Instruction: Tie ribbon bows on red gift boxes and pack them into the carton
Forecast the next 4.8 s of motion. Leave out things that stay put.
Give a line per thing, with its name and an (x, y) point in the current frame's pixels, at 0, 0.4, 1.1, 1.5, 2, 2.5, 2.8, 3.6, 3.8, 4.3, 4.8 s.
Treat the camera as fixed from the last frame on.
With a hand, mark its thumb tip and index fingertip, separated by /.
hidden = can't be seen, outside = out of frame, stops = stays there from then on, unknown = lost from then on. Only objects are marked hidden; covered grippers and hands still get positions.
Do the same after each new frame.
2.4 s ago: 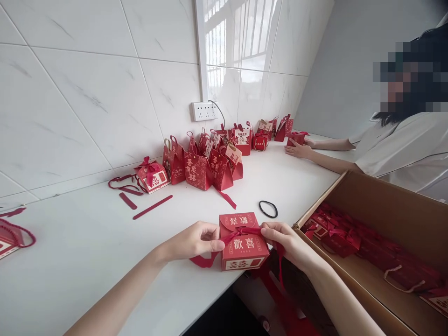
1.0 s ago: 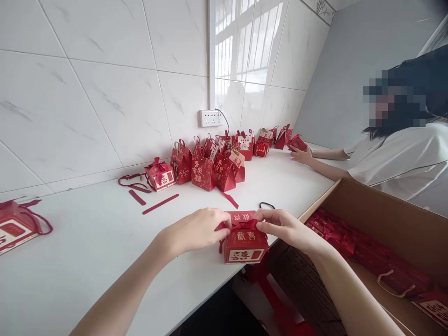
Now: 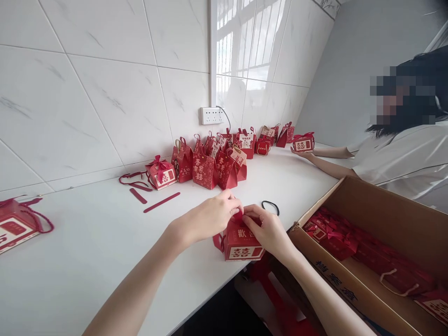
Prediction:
red gift box with satin ribbon: (244, 239) (244, 237) (245, 237) (246, 236) (246, 237) (248, 236) (250, 236) (251, 237) (245, 235) (248, 240) (253, 237)
left hand: (231, 209)/(240, 218) (242, 203)/(242, 206) (249, 215)/(242, 225) (245, 212)/(242, 225) (246, 214)/(238, 228) (235, 220)/(231, 226) (229, 234)/(223, 239) (235, 213)/(225, 225) (240, 213)/(227, 224) (242, 218)/(231, 227) (232, 239)/(235, 243)
right hand: (244, 216)/(238, 216) (242, 218)/(236, 221) (250, 213)/(246, 214) (255, 214)/(253, 215) (250, 220)/(248, 221) (262, 219)/(258, 222) (270, 222)/(262, 220) (269, 227)/(263, 223) (242, 234)/(238, 227) (239, 221)/(241, 223) (237, 214)/(236, 217)

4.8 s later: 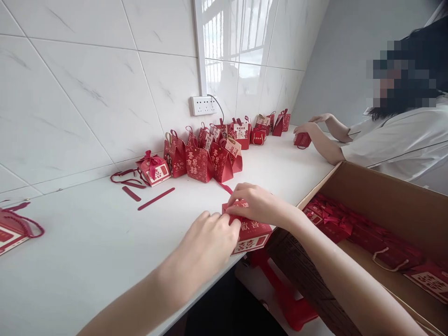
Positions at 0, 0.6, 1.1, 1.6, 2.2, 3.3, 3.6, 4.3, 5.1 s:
left hand: (227, 232)/(230, 235) (225, 238)/(232, 242) (248, 223)/(246, 211) (247, 220)/(247, 218) (248, 224)/(242, 207) (224, 214)/(230, 228) (225, 214)/(230, 228) (241, 212)/(226, 231) (240, 214)/(231, 222)
right hand: (232, 207)/(231, 210) (224, 201)/(228, 205) (265, 205)/(270, 217) (271, 201)/(278, 217) (274, 199)/(277, 209) (269, 218)/(262, 224) (271, 216)/(264, 223) (261, 207)/(281, 223) (258, 210)/(274, 226)

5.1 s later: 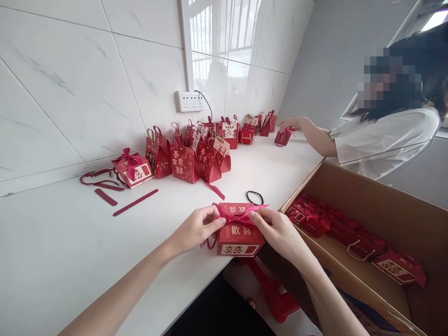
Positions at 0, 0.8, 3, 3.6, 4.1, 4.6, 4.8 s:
red gift box with satin ribbon: (239, 231) (238, 230) (311, 203) (369, 181) (324, 185) (332, 175) (315, 177)
left hand: (227, 218)/(219, 227) (223, 219)/(211, 230) (292, 186)/(275, 173) (373, 214)/(355, 229) (321, 173)/(290, 143) (339, 179)/(299, 139) (325, 165)/(286, 146)
right hand: (247, 213)/(262, 229) (257, 213)/(266, 229) unknown

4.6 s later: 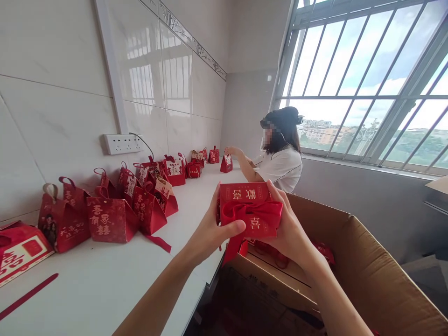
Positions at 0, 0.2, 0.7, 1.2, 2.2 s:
red gift box with satin ribbon: (248, 212) (240, 214) (227, 207) (225, 203) (246, 231)
left hand: (247, 219)/(224, 182) (240, 206)/(217, 188) (231, 199)/(203, 188) (225, 197)/(204, 188) (250, 221)/(233, 206)
right hand: (249, 232)/(270, 182) (245, 228)/(257, 185) (253, 221)/(256, 237) (242, 239)/(242, 251) (276, 246)/(267, 205)

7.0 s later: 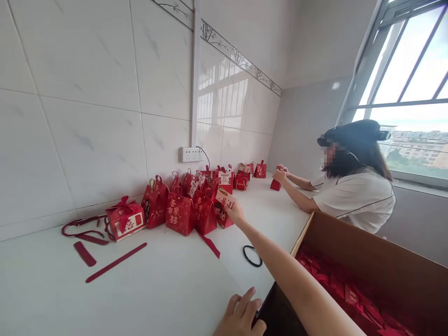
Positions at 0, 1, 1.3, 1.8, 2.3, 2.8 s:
cartoon couple gift box with gold strap: (225, 209) (233, 310) outside (222, 317) (248, 281) (224, 211)
left hand: (258, 318)/(256, 326) (187, 243)/(185, 245) (169, 256)/(165, 261) (200, 235)/(195, 211) (149, 203)/(150, 211) (189, 246)/(188, 263)
right hand: (222, 204)/(225, 199) (226, 268)/(223, 262) (218, 293)/(215, 286) (218, 274)/(206, 258) (244, 247)/(238, 242) (225, 208)/(228, 209)

